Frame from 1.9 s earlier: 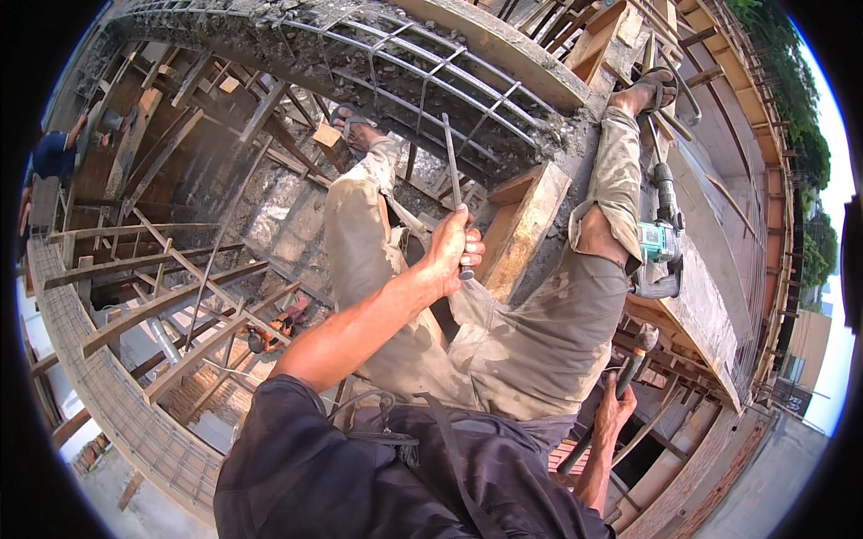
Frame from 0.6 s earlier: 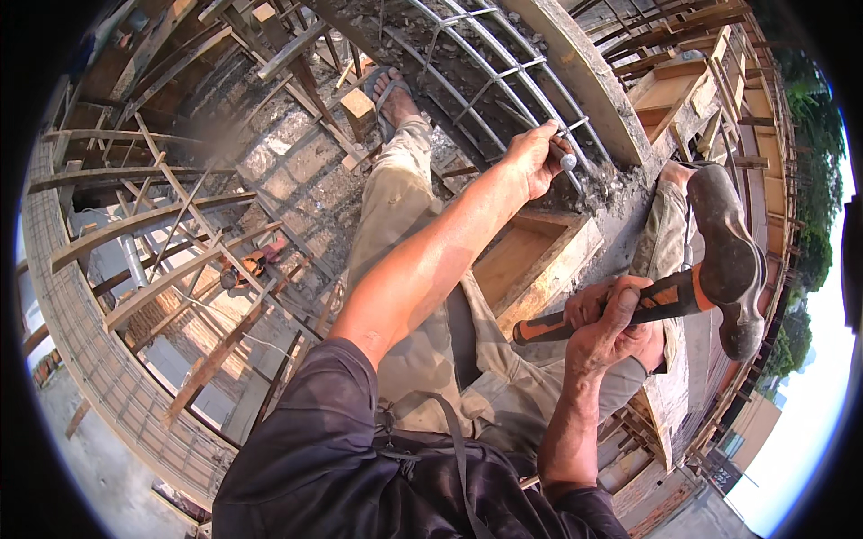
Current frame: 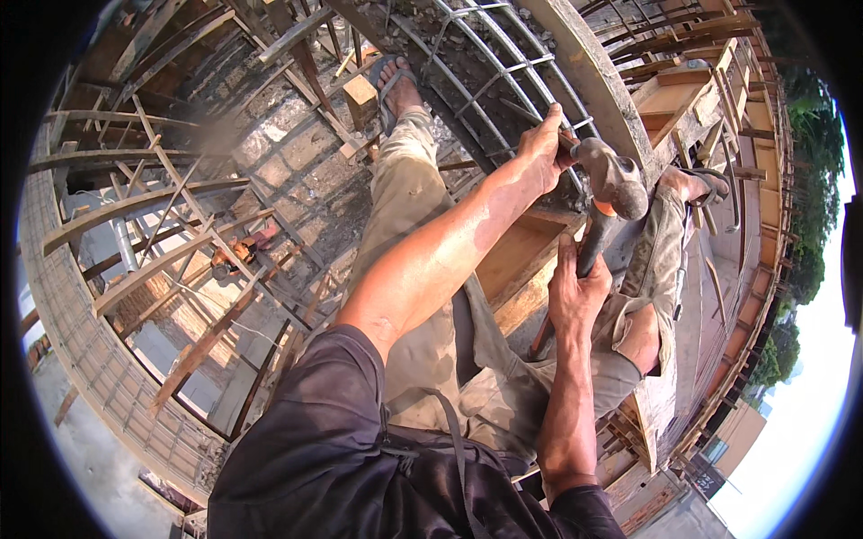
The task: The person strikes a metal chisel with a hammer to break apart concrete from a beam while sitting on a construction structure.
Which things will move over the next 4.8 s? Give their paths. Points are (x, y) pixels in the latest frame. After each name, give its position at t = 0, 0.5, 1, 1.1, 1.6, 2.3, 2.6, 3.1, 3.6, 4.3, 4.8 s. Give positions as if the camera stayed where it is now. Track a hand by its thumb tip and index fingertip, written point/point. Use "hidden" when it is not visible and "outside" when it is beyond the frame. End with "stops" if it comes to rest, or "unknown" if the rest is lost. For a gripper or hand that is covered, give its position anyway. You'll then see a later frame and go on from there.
metal chisel: (542, 128) (536, 125) (538, 125) (532, 125) (537, 125) (555, 134) (516, 151) (519, 158) (516, 143) (530, 169) (544, 143)
hammer with black and orange handle: (591, 243) (585, 238) (589, 239) (565, 246) (583, 231) (606, 245) (649, 282) (651, 305) (645, 306) (634, 331) (566, 292)
left hand: (557, 104)/(562, 125) (550, 97)/(566, 132) (558, 101)/(569, 136) (555, 102)/(567, 136) (556, 100)/(569, 132) (545, 111)/(555, 126) (530, 149)/(533, 161) (527, 162)/(530, 172) (531, 143)/(528, 149) (549, 184)/(547, 197) (562, 136)/(565, 146)
right hand: (577, 248)/(573, 269) (577, 240)/(572, 269) (580, 242)/(574, 273) (550, 243)/(551, 274) (561, 235)/(560, 263) (565, 238)/(560, 267) (613, 261)/(605, 289) (619, 277)/(614, 308) (611, 278)/(608, 311) (589, 300)/(585, 331) (538, 281)/(538, 311)

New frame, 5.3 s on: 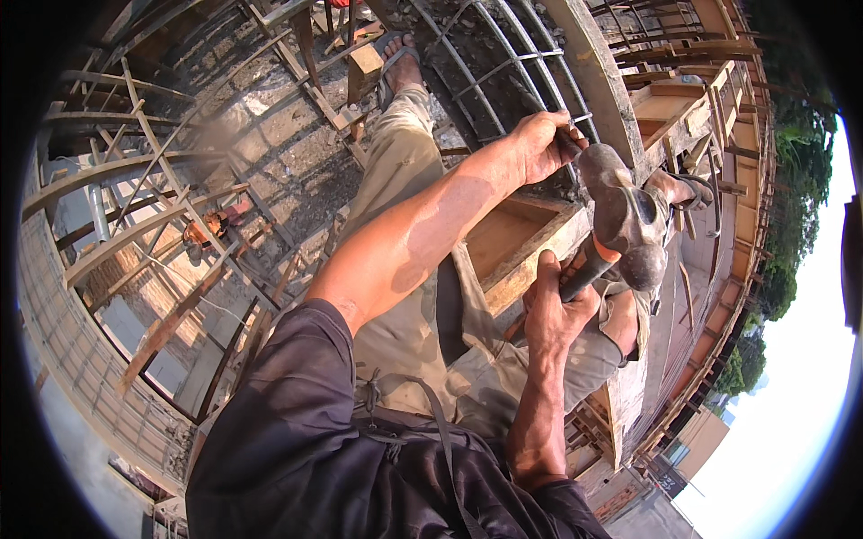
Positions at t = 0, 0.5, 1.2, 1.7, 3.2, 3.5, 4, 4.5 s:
metal chisel: (552, 123) (552, 113) (551, 116) (554, 117) (482, 134) (506, 163) (522, 136) (548, 137)
hammer with black and orange handle: (580, 274) (605, 269) (648, 336) (625, 303) (597, 247) (596, 265) (642, 338) (579, 258)
left hand: (565, 112)/(570, 125) (559, 92)/(568, 108) (562, 95)/(572, 119) (561, 93)/(568, 119) (492, 149)/(488, 153) (517, 173)/(510, 184) (533, 133)/(539, 152) (549, 108)/(560, 123)
right hand: (557, 259)/(550, 288) (579, 255)/(571, 287) (623, 261)/(605, 291) (598, 251)/(580, 279) (570, 235)/(564, 262) (568, 249)/(564, 277) (609, 287)/(602, 319) (551, 245)/(547, 273)

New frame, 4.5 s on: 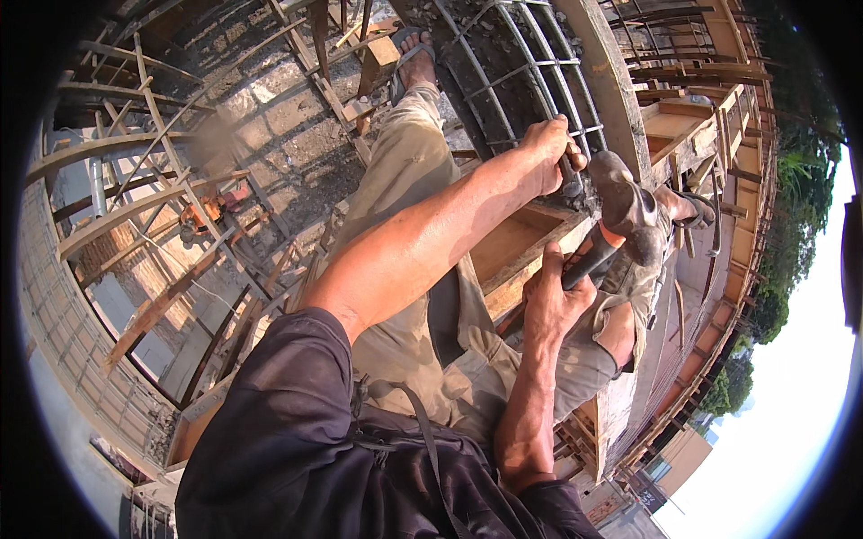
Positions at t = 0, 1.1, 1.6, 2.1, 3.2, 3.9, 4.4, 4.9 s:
metal chisel: (557, 141) (540, 121) (527, 78) (515, 83) (557, 64) (541, 65) (542, 67) (551, 67)
hammer with black and orange handle: (584, 263) (618, 269) (656, 330) (536, 297) (496, 285) (522, 278) (586, 182) (582, 174)
left hand: (560, 113)/(570, 129) (542, 92)/(551, 105) (525, 46)/(551, 74) (516, 62)/(540, 73) (570, 67)/(567, 61) (547, 68)/(558, 68) (549, 73)/(560, 67) (557, 67)/(557, 61)
right hand: (557, 248)/(551, 276) (583, 246)/(577, 276) (642, 314)/(618, 337) (523, 283)/(523, 302) (480, 276)/(483, 277) (503, 292)/(505, 292) (566, 179)/(561, 200) (561, 187)/(556, 203)

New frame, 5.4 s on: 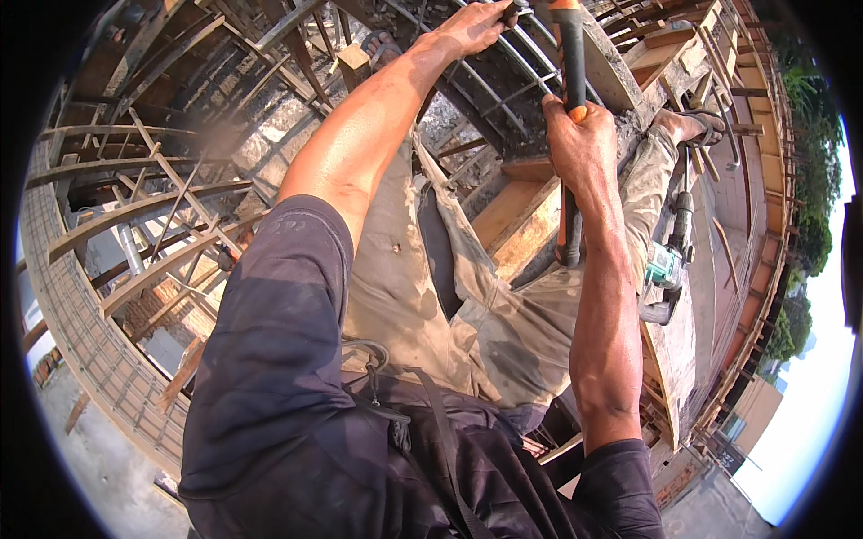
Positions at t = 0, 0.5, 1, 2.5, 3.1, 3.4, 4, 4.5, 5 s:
metal chisel: (507, 16) (501, 17) hidden hidden hidden hidden (469, 92) (489, 88) (499, 33)
hammer with black and orange handle: (574, 94) (674, 70) (727, 71) (529, 109) (529, 100) (706, 57) (586, 133) (619, 167) (635, 172)
left hand: (501, 23)/(507, 16) (500, 21)/(505, 16) (487, 21)/(498, 16) (505, 13)/(509, 7) (497, 29)/(500, 26) (485, 30)/(494, 26) (465, 90)/(481, 81) (487, 85)/(500, 78) (503, 42)/(520, 40)
right hand: (559, 94)/(562, 116) (616, 40)/(604, 71) outside/(715, 19) (510, 124)/(516, 145) (513, 118)/(519, 136) outside (558, 137)/(561, 163) (582, 183)/(596, 211) (591, 183)/(587, 210)

